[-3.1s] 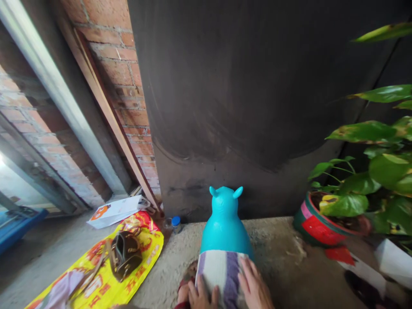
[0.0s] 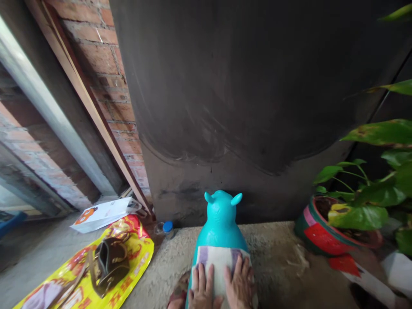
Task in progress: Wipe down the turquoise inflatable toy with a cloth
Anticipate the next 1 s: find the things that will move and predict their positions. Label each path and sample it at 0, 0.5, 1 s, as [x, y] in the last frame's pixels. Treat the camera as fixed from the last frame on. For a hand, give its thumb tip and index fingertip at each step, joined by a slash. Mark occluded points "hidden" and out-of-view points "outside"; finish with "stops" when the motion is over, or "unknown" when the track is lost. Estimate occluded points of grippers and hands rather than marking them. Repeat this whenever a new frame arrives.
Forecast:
white cloth with purple stripes: [221, 270] [224, 261] [224, 260]
left hand: [216, 298]/[211, 267] [222, 287]/[217, 262] unknown
right hand: [229, 267]/[238, 257] [230, 269]/[235, 257] [235, 247]/[237, 238]

